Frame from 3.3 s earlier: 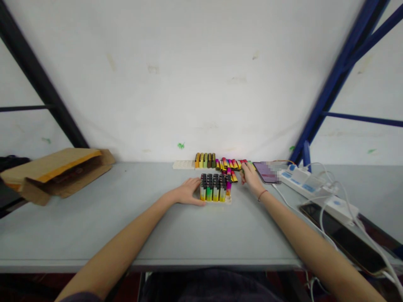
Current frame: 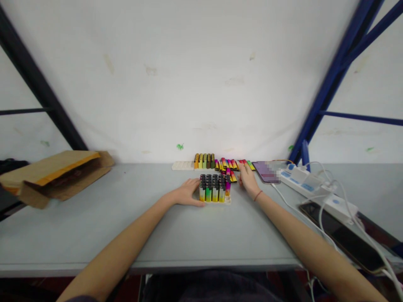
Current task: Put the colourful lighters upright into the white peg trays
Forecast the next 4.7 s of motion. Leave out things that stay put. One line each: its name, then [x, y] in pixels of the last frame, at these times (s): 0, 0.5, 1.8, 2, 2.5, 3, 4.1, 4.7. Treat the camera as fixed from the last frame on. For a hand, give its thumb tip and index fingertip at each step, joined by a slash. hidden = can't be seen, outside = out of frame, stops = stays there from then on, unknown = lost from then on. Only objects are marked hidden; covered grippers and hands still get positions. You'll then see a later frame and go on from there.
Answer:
green and yellow lighter: [241, 178] [232, 185] [228, 191] stops
red and yellow lighter: [233, 177] [233, 177] [233, 177] [233, 177] [242, 178] stops
right hand: [239, 163]/[239, 172] [229, 184]/[230, 180] [236, 169]/[235, 173] [233, 177]/[232, 176] [243, 182]/[243, 183] [238, 169]/[240, 174] [246, 165]/[240, 176] [246, 164]/[243, 176]

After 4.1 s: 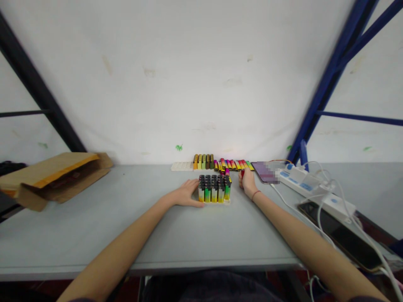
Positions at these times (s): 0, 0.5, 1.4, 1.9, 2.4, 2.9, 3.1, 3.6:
red and yellow lighter: [242, 175] [242, 176] hidden hidden hidden [238, 180] [230, 192] [228, 192]

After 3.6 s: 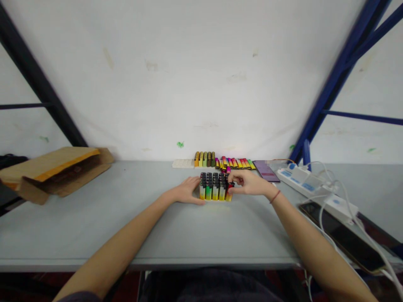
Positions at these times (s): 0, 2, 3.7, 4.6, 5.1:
white peg tray filled with lighters: [215, 194] [141, 185] [183, 162] stops
white peg tray: [183, 164] [182, 167] [202, 190] [214, 192] [223, 196]
red and yellow lighter: [229, 190] [151, 184] [192, 161] stops
purple and yellow lighter: hidden [228, 171] [228, 171] [237, 169] [237, 174]
left hand: [204, 205]/[206, 180] [134, 192]/[132, 188] [180, 167]/[172, 162] [204, 207]/[208, 185] [212, 210]/[217, 187]
right hand: [229, 192]/[231, 186] [177, 179]/[179, 173] [216, 188]/[211, 188] [236, 165]/[236, 170] [232, 163]/[234, 169]

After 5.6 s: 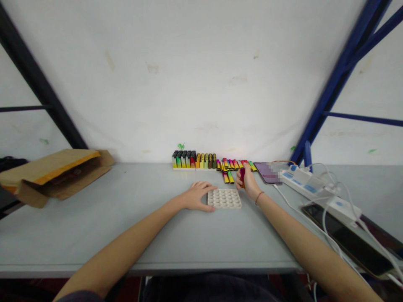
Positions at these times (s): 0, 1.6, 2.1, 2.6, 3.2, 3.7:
purple and yellow lighter: [242, 175] [243, 176] [238, 175] [232, 174] [214, 184] [213, 184]

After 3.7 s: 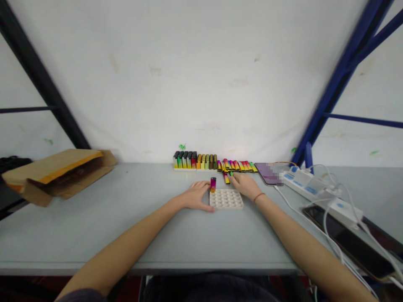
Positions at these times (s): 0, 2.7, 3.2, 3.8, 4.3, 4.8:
green and yellow lighter: [232, 177] [242, 178] [237, 180] [230, 183] [215, 190] [213, 189]
right hand: [232, 177]/[233, 181] [243, 169]/[237, 172] unknown

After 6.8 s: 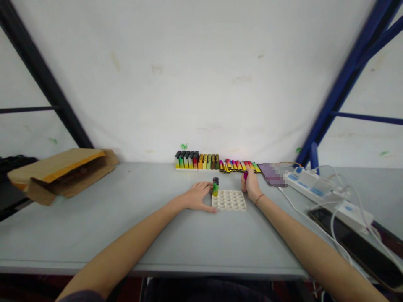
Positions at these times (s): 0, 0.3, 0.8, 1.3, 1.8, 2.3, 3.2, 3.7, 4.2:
magenta and yellow lighter: [245, 177] [245, 177] [244, 177] [243, 178] [245, 178] [245, 178] [218, 190] stops
right hand: [249, 164]/[245, 179] [249, 166]/[241, 178] [249, 166]/[239, 177] [249, 165]/[239, 178] [249, 167]/[243, 178] [249, 166]/[242, 178] [218, 187]/[216, 184] [217, 189]/[213, 185] [251, 176]/[251, 165]

